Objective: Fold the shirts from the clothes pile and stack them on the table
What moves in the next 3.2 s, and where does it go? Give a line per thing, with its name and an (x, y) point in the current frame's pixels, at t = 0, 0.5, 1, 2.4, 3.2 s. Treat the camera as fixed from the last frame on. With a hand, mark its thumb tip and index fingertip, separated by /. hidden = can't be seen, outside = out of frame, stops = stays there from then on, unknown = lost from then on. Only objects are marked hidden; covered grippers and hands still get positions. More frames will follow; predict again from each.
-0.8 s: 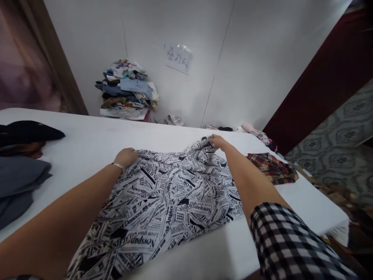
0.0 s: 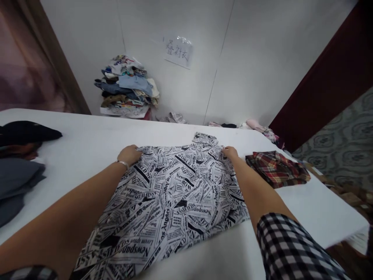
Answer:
black-and-white newspaper-print shirt: (172, 198) (172, 197) (170, 195) (173, 224) (169, 205)
left hand: (142, 152)/(139, 152) (143, 153)/(139, 153) (139, 145)/(138, 146) (134, 224)/(142, 206) (148, 184)/(142, 177)
right hand: (223, 149)/(224, 148) (207, 144)/(207, 140) (233, 124)/(236, 122) (269, 138)/(267, 131) (212, 159)/(209, 155)

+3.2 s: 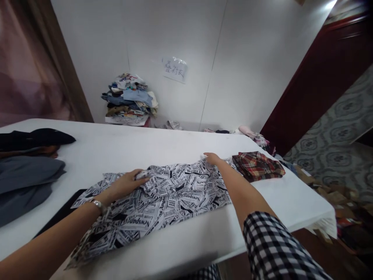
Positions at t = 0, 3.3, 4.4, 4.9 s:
black-and-white newspaper-print shirt: (166, 196) (158, 181) (164, 181) (166, 183)
left hand: (149, 176)/(144, 172) (143, 166)/(141, 155) (156, 175)/(157, 166) (147, 172)/(145, 164)
right hand: (203, 159)/(201, 156) (224, 164)/(227, 168) (226, 162)/(229, 159) (210, 168)/(212, 163)

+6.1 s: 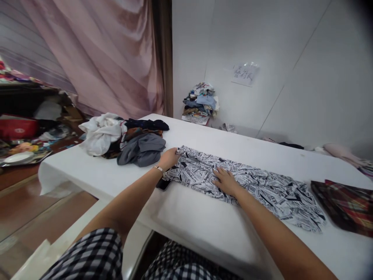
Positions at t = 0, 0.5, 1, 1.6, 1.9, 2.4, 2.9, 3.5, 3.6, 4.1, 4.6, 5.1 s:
black-and-white newspaper-print shirt: (239, 183) (237, 182) (235, 180) (233, 181) (244, 184) (250, 185) (232, 180) (229, 178) (231, 180) (231, 178) (239, 181) (253, 184)
left hand: (180, 156)/(177, 155) (182, 161)/(177, 162) (187, 149)/(179, 153) (189, 155)/(189, 154) (218, 159)/(213, 156) (214, 159)/(206, 160) (199, 162)/(195, 161) (199, 163)/(193, 161) (199, 162)/(193, 161) (201, 162)/(195, 162) (221, 155)/(217, 155) (238, 166)/(234, 165)
right hand: (213, 180)/(213, 170) (199, 174)/(200, 163) (193, 175)/(195, 162) (189, 180)/(190, 170) (223, 162)/(218, 159) (234, 169)/(233, 165) (235, 167)/(236, 159) (224, 171)/(221, 167) (219, 173)/(218, 167) (212, 177)/(213, 168) (233, 160)/(226, 159) (262, 170)/(249, 172)

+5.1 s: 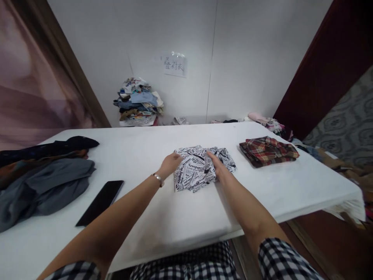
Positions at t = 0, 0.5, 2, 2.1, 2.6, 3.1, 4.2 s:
black-and-white newspaper-print shirt: (201, 167) (201, 165) (200, 166) (200, 165) (196, 174) (198, 174) (186, 181)
left hand: (184, 158)/(182, 158) (197, 186)/(195, 185) (181, 161)/(173, 159) (182, 162)/(174, 159) (176, 169)/(168, 170) (197, 157)/(190, 153) (168, 204)/(167, 200)
right hand: (205, 152)/(197, 158) (206, 161)/(209, 153) (196, 175)/(197, 164) (195, 176)/(196, 165) (227, 186)/(227, 185) (211, 177)/(210, 181) (212, 197)/(211, 194)

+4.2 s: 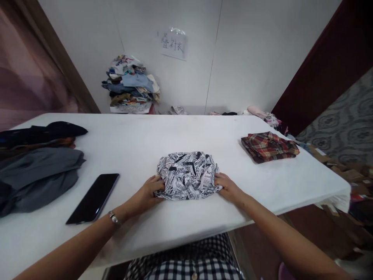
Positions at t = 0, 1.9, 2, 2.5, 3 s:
left hand: (169, 200)/(167, 195) (168, 160)/(168, 163) (170, 167)/(167, 164) (170, 167)/(158, 162) (173, 168)/(167, 162)
right hand: (214, 192)/(213, 190) (207, 162)/(210, 153) (207, 168)/(208, 157) (210, 171)/(217, 159) (210, 165)/(210, 153)

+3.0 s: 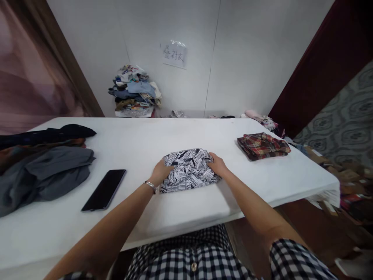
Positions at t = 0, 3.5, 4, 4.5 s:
black-and-white newspaper-print shirt: (189, 170) (259, 140) (252, 140) (243, 140)
right hand: (208, 162)/(208, 152) (270, 137)/(272, 131) unknown

